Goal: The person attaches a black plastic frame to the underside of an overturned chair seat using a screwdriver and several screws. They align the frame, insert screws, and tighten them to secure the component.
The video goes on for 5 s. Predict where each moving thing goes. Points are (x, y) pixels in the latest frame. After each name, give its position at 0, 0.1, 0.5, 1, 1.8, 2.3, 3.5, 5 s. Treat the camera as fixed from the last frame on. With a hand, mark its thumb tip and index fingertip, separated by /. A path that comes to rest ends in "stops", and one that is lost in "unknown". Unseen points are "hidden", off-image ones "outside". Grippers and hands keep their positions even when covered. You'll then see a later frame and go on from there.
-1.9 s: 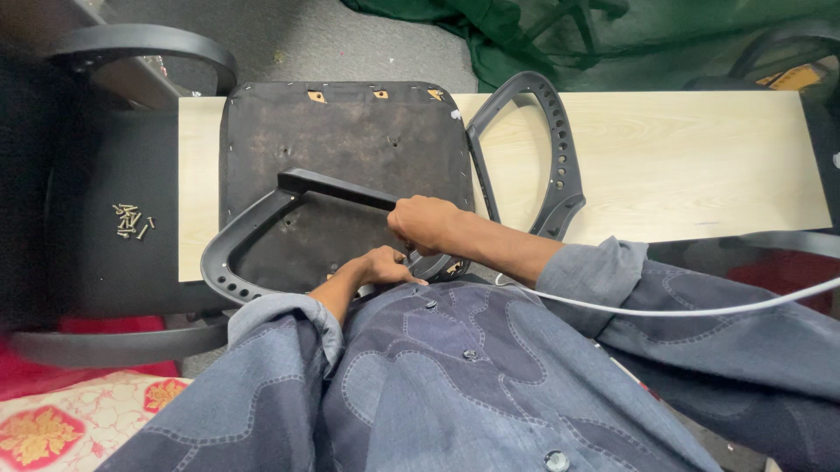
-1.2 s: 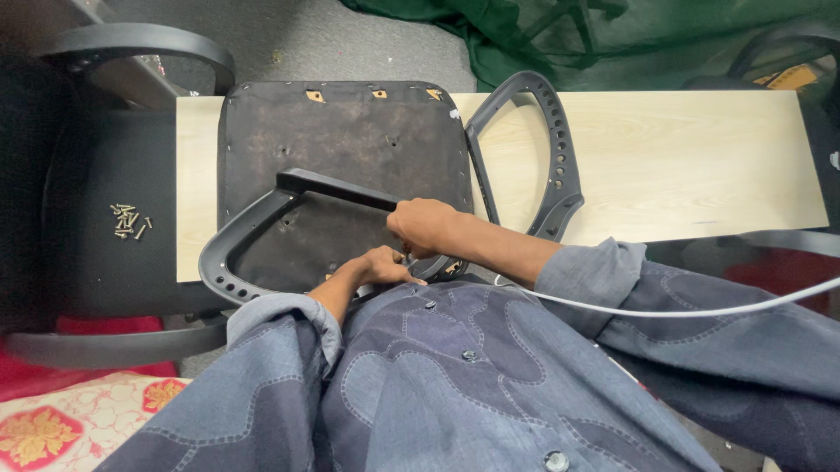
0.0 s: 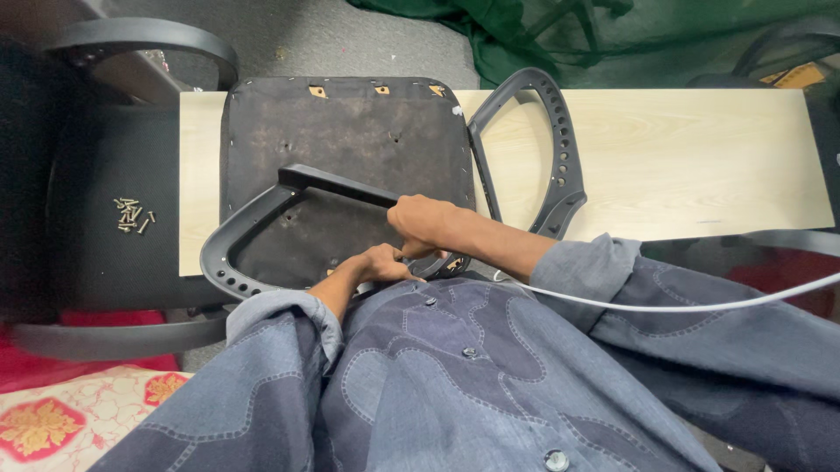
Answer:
screwdriver with red and black handle: hidden hidden (413, 245) (406, 248) (431, 211) (439, 224) (436, 225) (424, 205)
left hand: (420, 285)/(404, 266) (420, 287)/(401, 264) (421, 288)/(403, 271) (418, 288)/(401, 268) (423, 250)/(396, 229) (321, 262)/(317, 258) (320, 278)/(318, 270) (292, 287)/(307, 317)
right hand: (410, 249)/(427, 243) (413, 239)/(428, 243) (428, 250)/(411, 235) (423, 241)/(425, 243) (430, 211)/(440, 210) (439, 224)/(446, 220) (435, 233)/(446, 221) (433, 217)/(433, 224)

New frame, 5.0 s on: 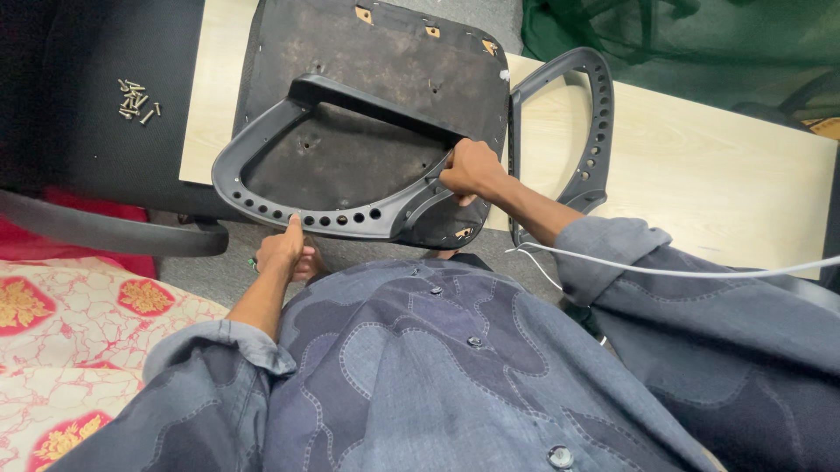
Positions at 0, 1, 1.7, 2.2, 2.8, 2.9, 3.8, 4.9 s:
black plastic armrest frame: (339, 167) (339, 160) (379, 168) (480, 155) (534, 144) (540, 146) (567, 135) (543, 132)
screwdriver with red and black handle: (449, 160) (464, 161) (519, 159) (616, 222) (575, 259) (578, 256) (575, 239) (553, 161)
left hand: (293, 215)/(303, 249) (308, 207)/(316, 214) (340, 220)/(346, 222) (419, 190)/(422, 191) (481, 146)/(477, 154) (489, 139)/(483, 144) (530, 158)/(500, 148) (412, 194)/(410, 194)
right hand: (456, 175)/(454, 183) (467, 188)/(470, 207) (488, 194)/(510, 206) (560, 234)/(580, 238) (580, 240)/(572, 237) (584, 235)/(576, 236) (581, 219)/(575, 219) (506, 190)/(527, 189)

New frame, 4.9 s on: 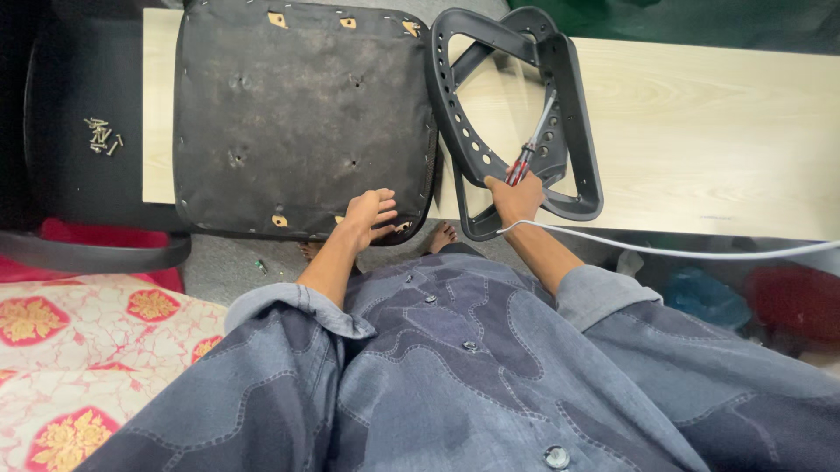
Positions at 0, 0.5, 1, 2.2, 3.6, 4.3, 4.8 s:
black plastic armrest frame: (514, 115) (497, 113) (492, 109) (499, 128) hidden hidden hidden
screwdriver with red and black handle: (532, 144) (489, 141) (467, 135) (389, 151) (212, 130) (200, 126) (203, 124)
left hand: (389, 194)/(391, 193) (365, 222)/(367, 221) (361, 231)/(365, 229) (319, 209)/(324, 206) (146, 147)/(135, 146) (142, 130)/(139, 135) (128, 142)/(132, 157)
right hand: (485, 180)/(508, 176) (464, 178)/(493, 181) (464, 194)/(484, 180) (406, 182)/(417, 176) (231, 119)/(218, 104) (224, 118)/(208, 100) (227, 115)/(211, 97)

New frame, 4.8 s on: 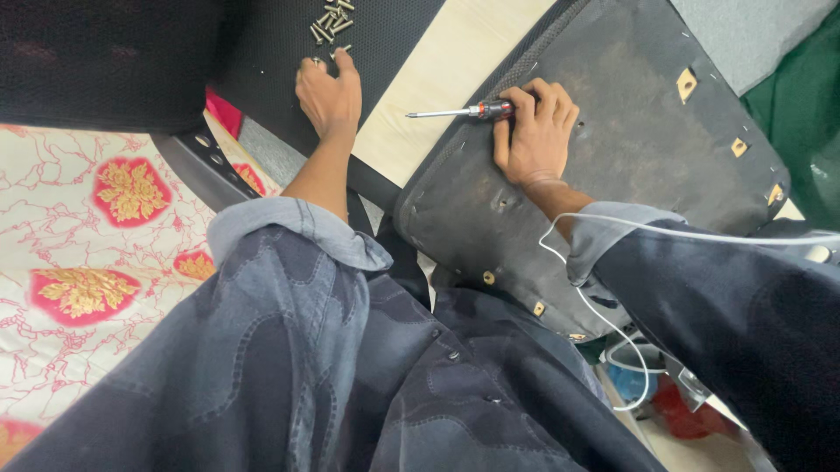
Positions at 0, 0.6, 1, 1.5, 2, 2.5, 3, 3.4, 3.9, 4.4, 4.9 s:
handful of metal screws: (331, 24) (331, 24) (308, 83) (282, 43) (296, 44) (305, 40) (330, 58) (334, 57) (334, 54) (333, 51) (352, 73)
left hand: (338, 52)/(324, 66) (341, 47)/(330, 68) (344, 76)/(326, 78) (324, 32)/(293, 39) (336, 38)/(298, 45) (341, 39)/(305, 41) (346, 62)/(339, 57) (344, 70)/(350, 51) (348, 26)/(351, 48) (342, 50)/(347, 49) (343, 52)/(342, 40)

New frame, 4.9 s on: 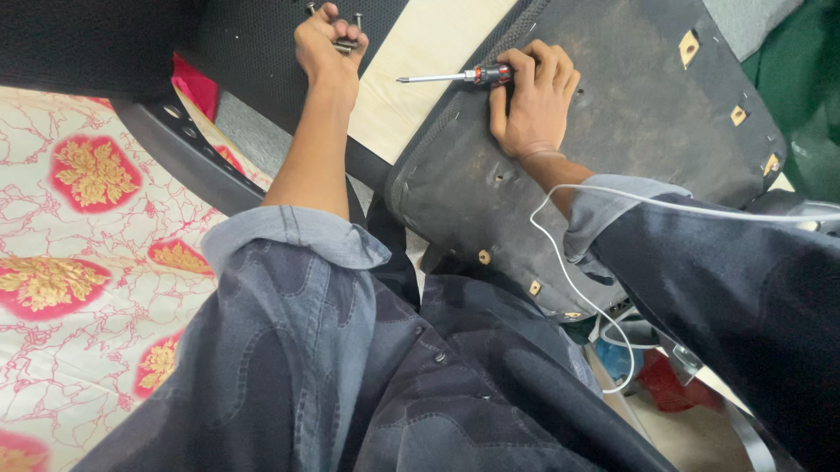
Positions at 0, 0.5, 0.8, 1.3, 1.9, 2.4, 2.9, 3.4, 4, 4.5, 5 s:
screwdriver with red and black handle: (461, 76) (458, 77) (459, 77) (459, 78) (459, 75) (463, 72) (489, 60) (520, 217) (605, 342) (620, 379) (647, 378)
handful of metal screws: (343, 43) (310, 18) hidden hidden hidden (332, 16) (399, 177) (444, 269) (534, 390) (521, 349) (534, 309)
left hand: (331, 20)/(330, 8) (321, 15)/(306, 23) (312, 18)/(317, 26) outside/(306, 17) outside (342, 10)/(339, 22) (388, 162)/(395, 188) (432, 233)/(448, 239) (490, 347)/(574, 334) (529, 313)/(527, 339) (538, 269)/(544, 287)
right hand: (497, 86)/(504, 58) (495, 88)/(502, 60) (494, 87)/(502, 60) (495, 87)/(503, 60) (499, 87)/(505, 57) (501, 85)/(507, 59) (520, 81)/(535, 64) (509, 262)/(523, 265) (579, 374)/(589, 376) (602, 408)/(600, 408) (625, 401)/(620, 415)

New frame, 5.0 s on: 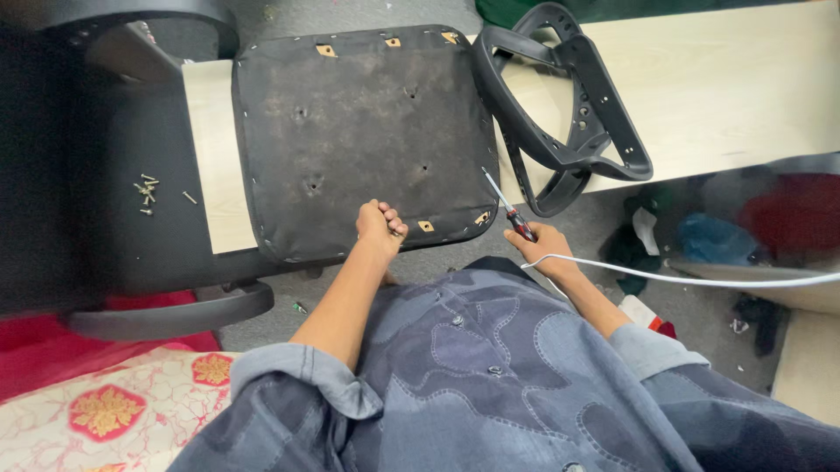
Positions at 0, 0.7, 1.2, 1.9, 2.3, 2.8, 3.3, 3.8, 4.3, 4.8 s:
black plastic armrest frame: (562, 105) (562, 105) (562, 105) (549, 111) (557, 110) (561, 107) (555, 99) (554, 103) (567, 125) (551, 145)
screwdriver with red and black handle: (509, 207) (554, 218) (571, 192) (636, 148) (635, 141) (635, 134) (624, 139) (627, 137) (578, 134) (613, 131)
handful of metal screws: (392, 227) (393, 182) (456, 166) (497, 134) (516, 119) (525, 113) (531, 101) (533, 122) stops
left hand: (377, 201)/(381, 207) (390, 160)/(396, 165) (459, 146)/(461, 149) (522, 116)/(519, 110) (511, 123)/(508, 115) (516, 118)/(514, 114) (524, 109)/(522, 91) (540, 96)/(538, 91) (540, 132)/(546, 136) (482, 184)/(489, 183)
right hand: (507, 234)/(526, 250) (548, 242)/(558, 256) (570, 218)/(583, 230) (633, 166)/(647, 185) (633, 160)/(648, 175) (632, 155)/(647, 171) (624, 159)/(642, 175) (624, 158)/(640, 175) (575, 156)/(588, 164) (602, 153)/(617, 161)

